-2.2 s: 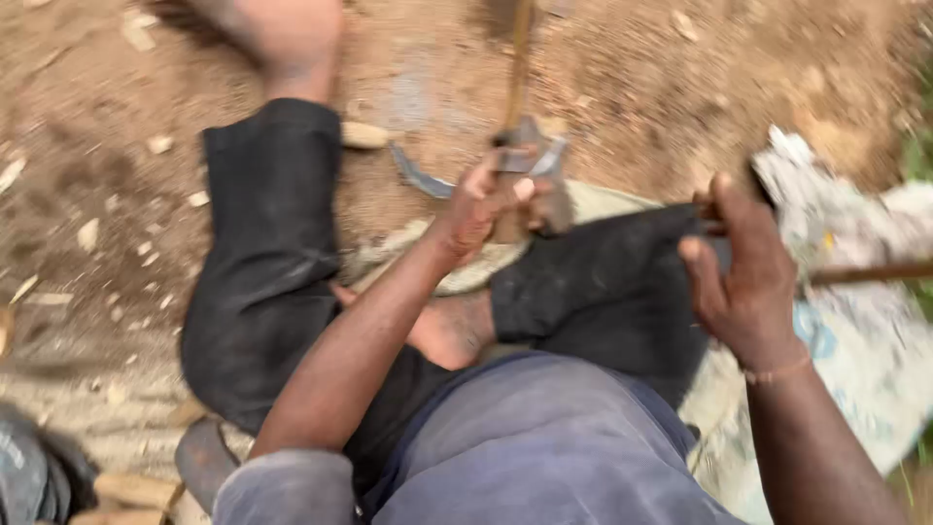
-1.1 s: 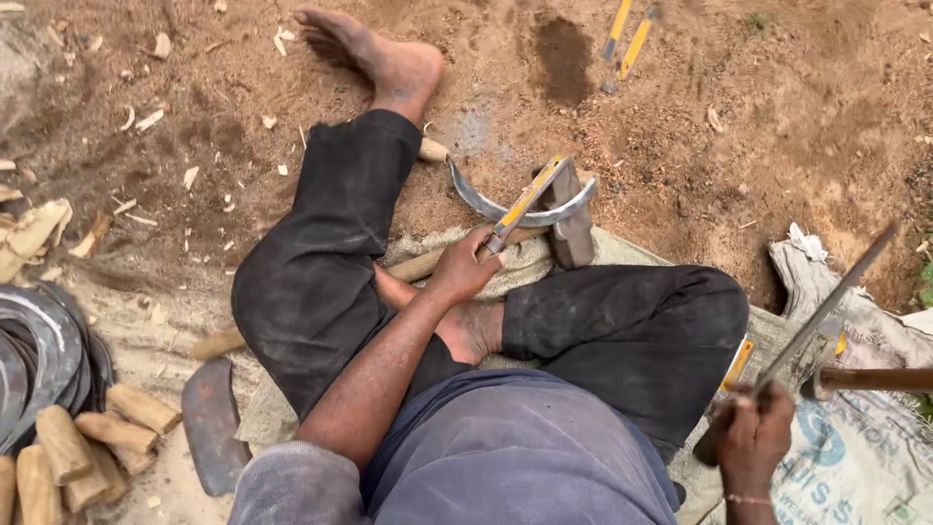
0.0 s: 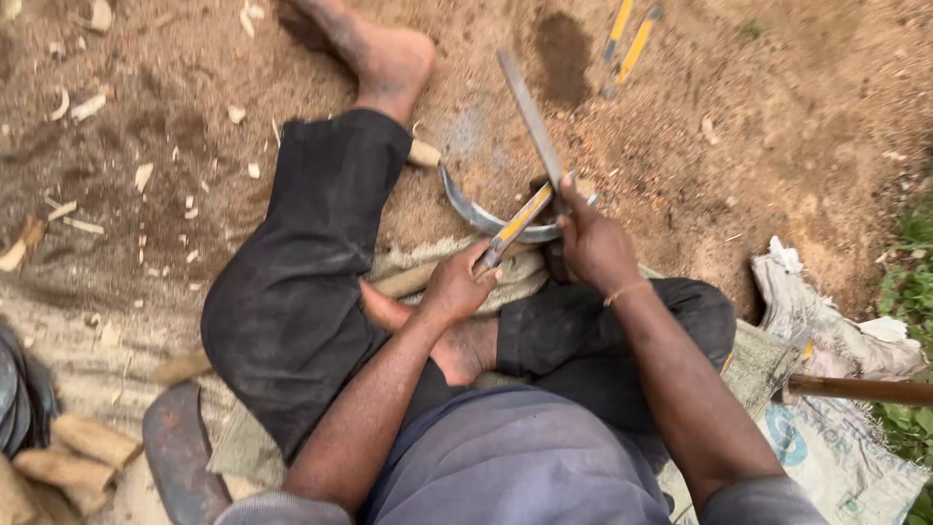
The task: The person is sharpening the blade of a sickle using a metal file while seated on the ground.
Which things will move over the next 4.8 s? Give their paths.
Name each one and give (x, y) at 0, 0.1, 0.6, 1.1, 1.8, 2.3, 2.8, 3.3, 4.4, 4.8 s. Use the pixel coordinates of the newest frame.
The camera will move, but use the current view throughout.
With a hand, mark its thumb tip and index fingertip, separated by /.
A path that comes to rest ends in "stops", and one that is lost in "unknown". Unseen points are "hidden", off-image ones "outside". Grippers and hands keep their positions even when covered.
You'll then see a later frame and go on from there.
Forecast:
yellow-sided file with handle: (520, 220) (530, 215) (549, 212) (561, 211) (563, 205) (553, 203) (591, 186) (627, 271) (578, 246) (567, 247)
long flat grey metal file: (534, 128) (520, 171) (580, 126) (569, 175) (729, 182) (680, 377) (702, 270) stops
sickle with wooden handle: (475, 217) (475, 217) (475, 217) (475, 217) (475, 217) (475, 217) (475, 217) (495, 221) (505, 229) (514, 233)
left hand: (504, 272)/(496, 237) (502, 270)/(497, 236) (503, 273)/(507, 227) (519, 268)/(524, 226) (519, 267)/(523, 226) (516, 265)/(517, 223) (559, 266)/(550, 228) (496, 203)/(487, 195) (512, 211)/(498, 202) (529, 220)/(505, 217)
right hand: (562, 221)/(568, 182) (556, 275)/(559, 231) (605, 237)/(614, 195) (597, 267)/(598, 229) (721, 266)/(749, 233) (688, 395)/(692, 384) (637, 303)/(651, 262) (629, 349)/(644, 297) (602, 313)/(609, 263) (598, 311)/(598, 265)

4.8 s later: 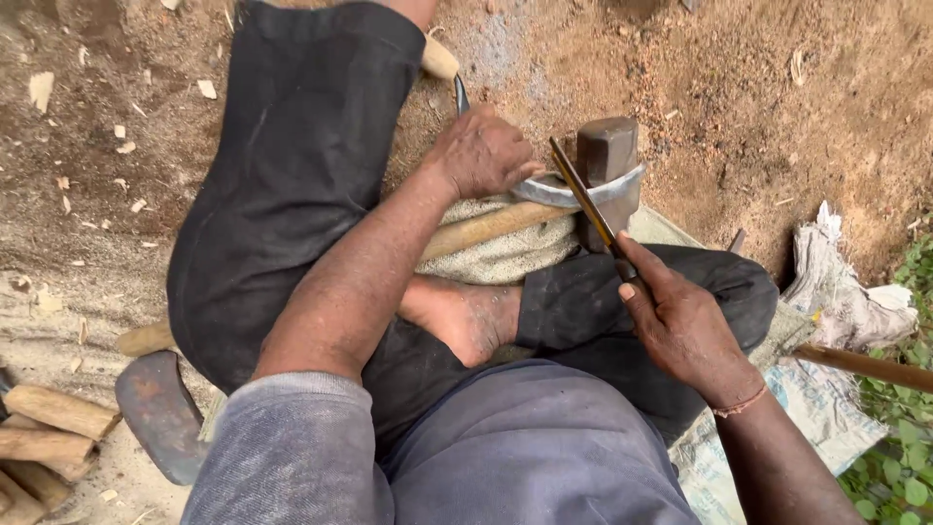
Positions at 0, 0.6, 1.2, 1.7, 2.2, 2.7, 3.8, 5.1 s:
yellow-sided file with handle: (589, 209) (546, 163) (654, 159) (577, 218) (575, 223) (550, 166) (575, 219) (551, 182)
right hand: (623, 290)/(627, 233) (579, 247)/(576, 197) (652, 292)/(685, 208) (609, 301)/(612, 243) (600, 309)/(603, 252) (581, 246)/(583, 194) (603, 302)/(601, 245) (576, 262)/(576, 208)

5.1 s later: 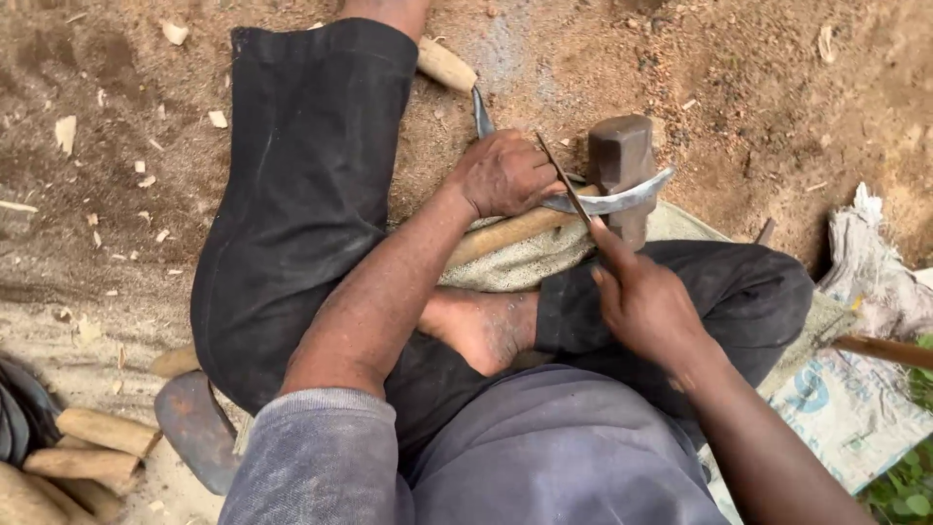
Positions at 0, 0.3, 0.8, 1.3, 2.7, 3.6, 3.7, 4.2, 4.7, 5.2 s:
yellow-sided file with handle: (571, 194) (597, 230) (605, 222) (592, 215) (580, 165) (580, 194) (606, 223) (578, 202) (567, 175) (589, 223)
right hand: (597, 273)/(597, 219) (616, 307)/(617, 248) (650, 302)/(650, 243) (623, 290)/(619, 236) (614, 253)/(612, 197) (616, 283)/(615, 229) (639, 307)/(635, 249) (608, 278)/(607, 228) (594, 256)/(597, 206) (615, 300)/(616, 245)

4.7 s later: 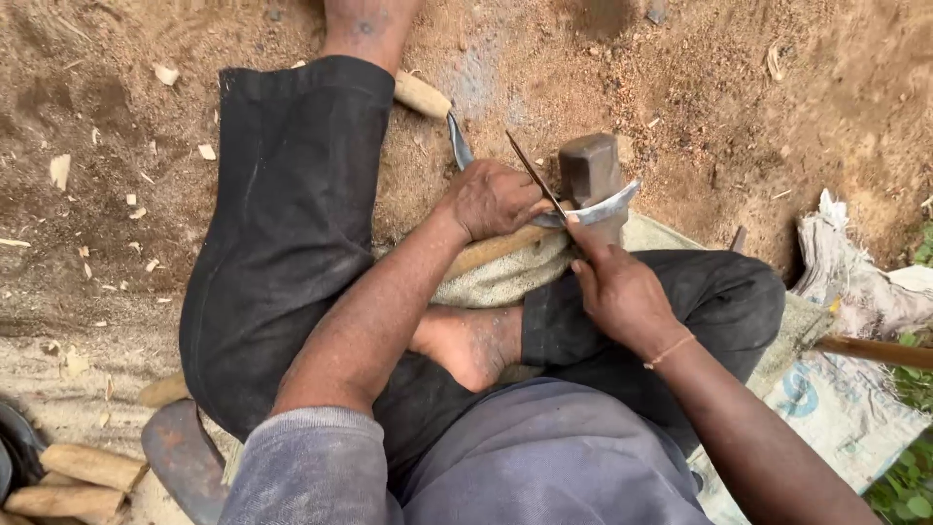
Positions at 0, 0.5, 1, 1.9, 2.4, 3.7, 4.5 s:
yellow-sided file with handle: (547, 191) (570, 235) (589, 224) (591, 233) (553, 191) (556, 202) (696, 171)
sickle with wooden handle: (535, 217) (532, 222) (530, 217) (539, 216) (534, 214) (534, 213) (533, 269)
left hand: (548, 207)/(524, 202) (545, 209)/(525, 203) (551, 198)/(525, 201) (557, 203)/(536, 198) (555, 206)/(531, 203) (546, 204)/(529, 198) (365, 205)/(333, 179)
right hand: (577, 267)/(577, 219) (600, 308)/(597, 255) (636, 295)/(633, 241) (627, 306)/(620, 255) (592, 262)/(586, 219) (592, 281)/(589, 235) (659, 231)/(692, 191)

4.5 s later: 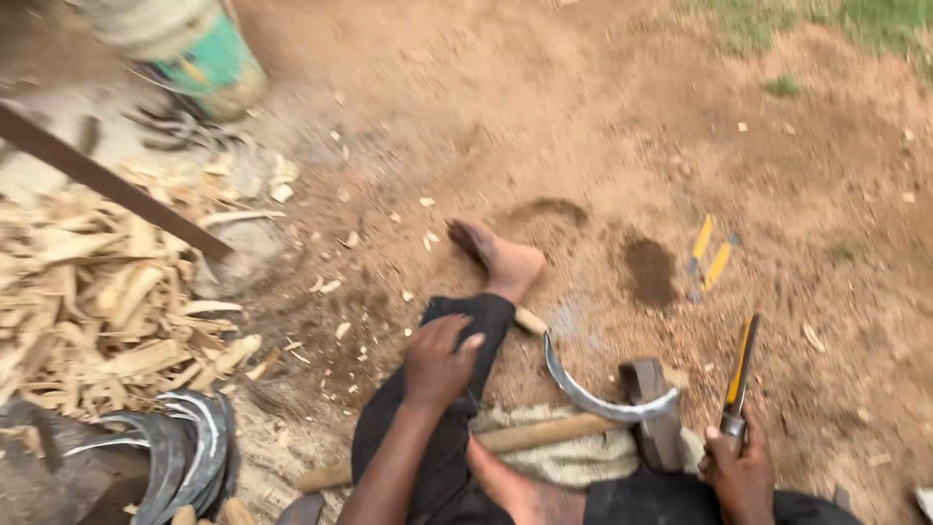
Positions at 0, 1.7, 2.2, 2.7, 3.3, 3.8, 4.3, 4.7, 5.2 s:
yellow-sided file with handle: (741, 379) (659, 350) (657, 354) (653, 345) (668, 348) (669, 351) (663, 348) (666, 341) (664, 339)
right hand: (711, 426)/(744, 398) (650, 409)/(675, 371) (648, 411)/(674, 371) (648, 407)/(674, 367) (653, 408)/(681, 374) (653, 405)/(680, 371) (649, 406)/(679, 372) (652, 395)/(681, 362) (650, 389)/(679, 358)

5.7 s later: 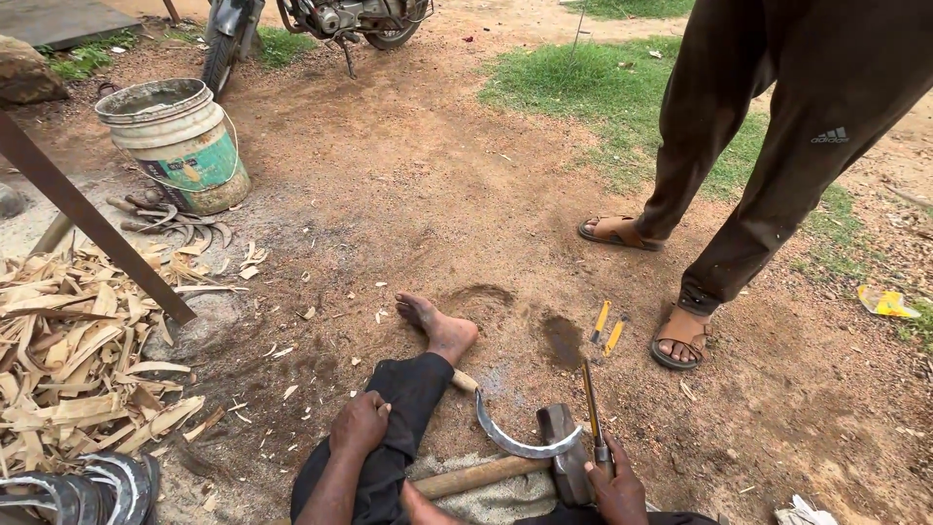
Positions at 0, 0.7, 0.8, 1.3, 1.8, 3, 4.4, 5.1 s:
left hand: (389, 406)/(380, 407) (351, 395)/(359, 390) (348, 396)/(352, 390) (410, 417)/(418, 409) (438, 440)/(432, 420) (492, 471)/(484, 431) (507, 490)/(504, 450) (503, 494)/(502, 453)

